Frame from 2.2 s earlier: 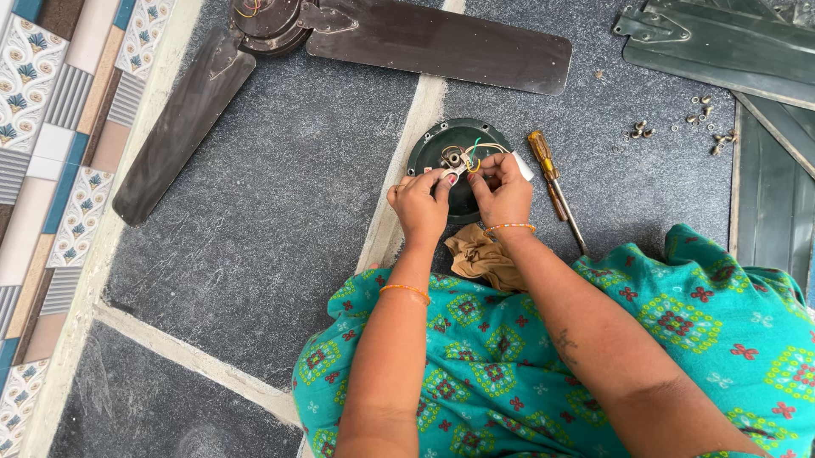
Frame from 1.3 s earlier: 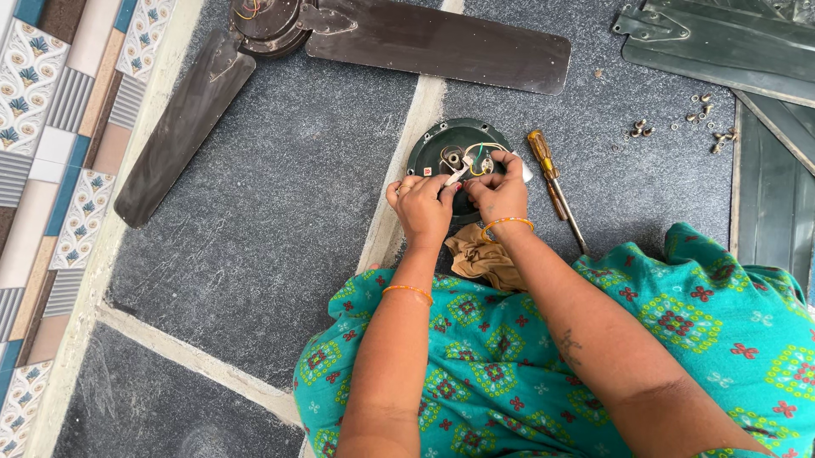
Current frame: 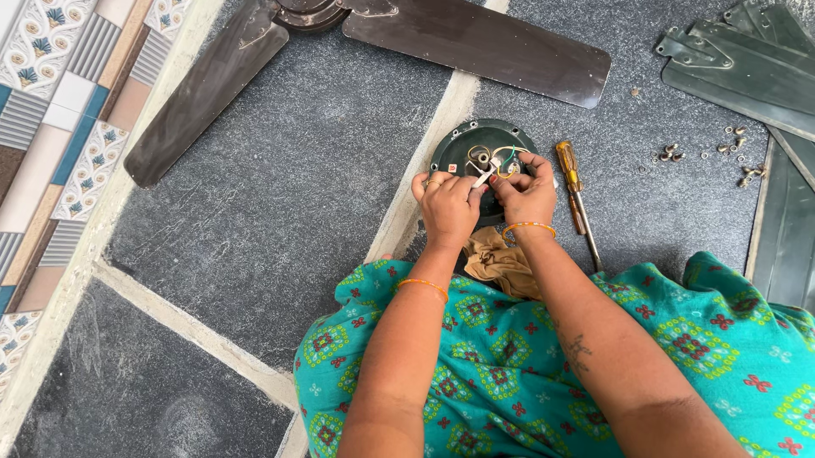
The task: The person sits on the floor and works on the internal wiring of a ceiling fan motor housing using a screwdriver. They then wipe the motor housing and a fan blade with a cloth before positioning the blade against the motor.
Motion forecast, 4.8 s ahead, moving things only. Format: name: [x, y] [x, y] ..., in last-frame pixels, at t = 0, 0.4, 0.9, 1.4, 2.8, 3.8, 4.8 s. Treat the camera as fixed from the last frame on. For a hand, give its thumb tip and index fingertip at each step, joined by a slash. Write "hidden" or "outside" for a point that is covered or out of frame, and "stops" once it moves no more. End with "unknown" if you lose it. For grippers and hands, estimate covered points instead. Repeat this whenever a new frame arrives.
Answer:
right hand: [494, 180]/[519, 161] [496, 177]/[521, 153] [494, 179]/[527, 146] [494, 177]/[525, 147] [508, 179]/[538, 157] [499, 198]/[506, 189] [584, 159]/[588, 155]

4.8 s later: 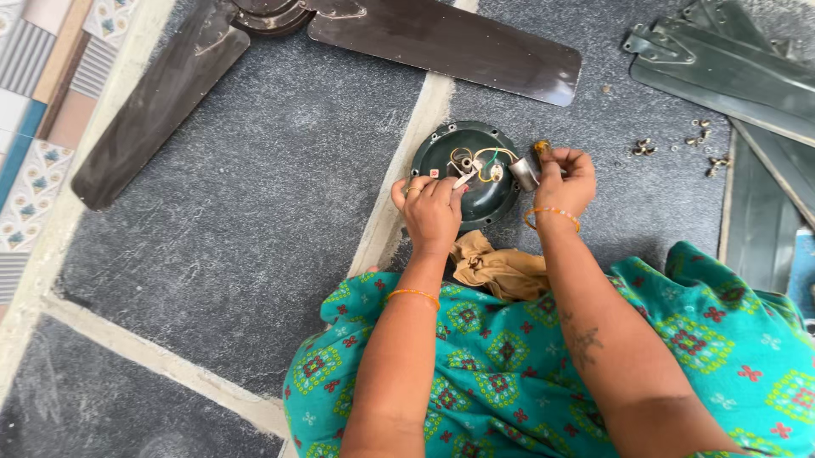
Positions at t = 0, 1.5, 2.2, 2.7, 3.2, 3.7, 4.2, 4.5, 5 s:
small thin brown screwdriver: hidden [555, 189] [502, 195] stops
right hand: [550, 159]/[553, 156] [547, 206]/[557, 198] [503, 212]/[514, 204] [507, 213]/[519, 206] [512, 210]/[523, 202] [512, 209]/[521, 203] [510, 207]/[520, 203] [504, 215]/[515, 198] [510, 219]/[518, 205]

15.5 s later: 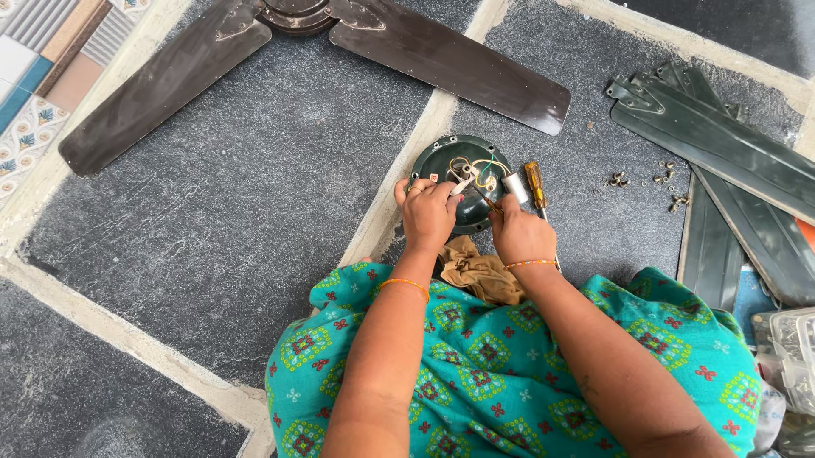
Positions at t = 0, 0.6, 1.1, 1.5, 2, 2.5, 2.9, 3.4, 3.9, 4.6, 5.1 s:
left hand: [458, 196]/[453, 192] [458, 197]/[453, 191] [457, 197]/[453, 191] [457, 197]/[453, 191] [457, 197]/[453, 191] [456, 197]/[452, 191] [456, 198]/[452, 192] [455, 198]/[449, 180] [458, 204]/[450, 180] [472, 200]/[470, 169] [464, 199]/[468, 171]

